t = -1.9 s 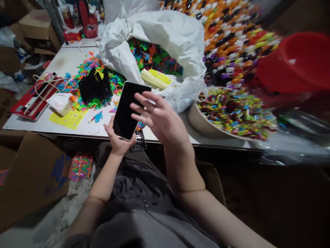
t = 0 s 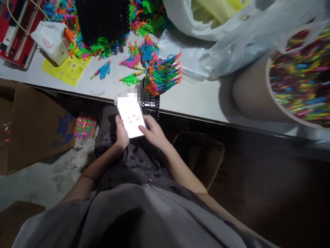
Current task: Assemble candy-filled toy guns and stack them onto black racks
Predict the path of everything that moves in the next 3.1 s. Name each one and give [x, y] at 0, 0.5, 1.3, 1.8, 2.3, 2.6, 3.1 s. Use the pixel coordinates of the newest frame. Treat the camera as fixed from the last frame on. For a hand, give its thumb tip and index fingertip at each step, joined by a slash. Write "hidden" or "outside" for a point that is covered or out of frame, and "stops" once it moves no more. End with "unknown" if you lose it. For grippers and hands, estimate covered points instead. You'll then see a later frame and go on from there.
smartphone: [131, 116] [130, 114] [121, 116] [91, 88] [83, 76] [85, 79] hidden
left hand: [122, 118]/[123, 117] [122, 116]/[123, 114] [115, 117]/[115, 115] [85, 85]/[86, 88] [82, 80]/[83, 80] [85, 80]/[83, 79] unknown
right hand: [138, 126]/[137, 119] [142, 125]/[138, 125] [152, 119]/[147, 121] [149, 130]/[146, 130] [147, 126]/[144, 126] stops

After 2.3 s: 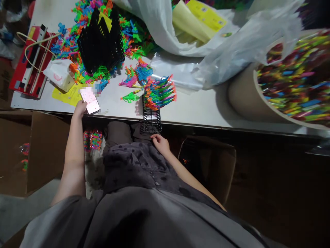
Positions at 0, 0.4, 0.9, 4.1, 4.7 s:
green toy gun: [130, 98] [130, 98] [130, 98] [130, 98] [124, 115]
right hand: [153, 138]/[150, 138] [153, 137]/[151, 137] [153, 136]/[150, 136] [152, 130]/[147, 129] [125, 122]/[120, 115]

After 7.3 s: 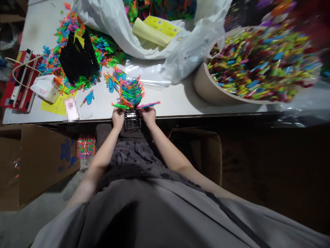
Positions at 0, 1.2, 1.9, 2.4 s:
green toy gun: [121, 107] hidden [132, 108] [132, 108]
pink toy gun: [148, 105] [139, 106] stops

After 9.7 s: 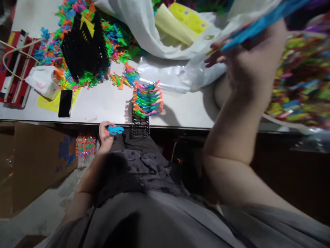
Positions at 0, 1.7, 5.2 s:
black rack stacked with toy guns: [145, 107] [145, 107] [169, 104]
blue toy gun: [115, 130] [140, 116] hidden
blue toy gun: [258, 26] [154, 116] hidden
left hand: [114, 127]/[112, 125] [137, 119]/[135, 119] [135, 111]/[139, 105]
right hand: [226, 43]/[227, 33] [150, 121]/[153, 120] [173, 121]/[173, 117]

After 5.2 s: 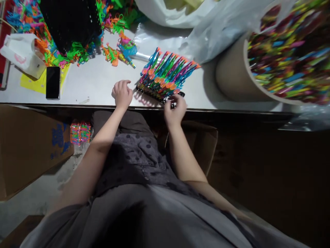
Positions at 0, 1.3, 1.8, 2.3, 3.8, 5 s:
black rack stacked with toy guns: [165, 79] hidden [165, 79] [163, 80] [143, 74] [143, 74]
blue toy gun: [128, 50] [128, 50] [128, 50] [128, 50] [94, 90] [119, 96]
orange toy gun: [110, 54] [110, 54] [110, 54] [110, 54] [110, 54] [170, 98]

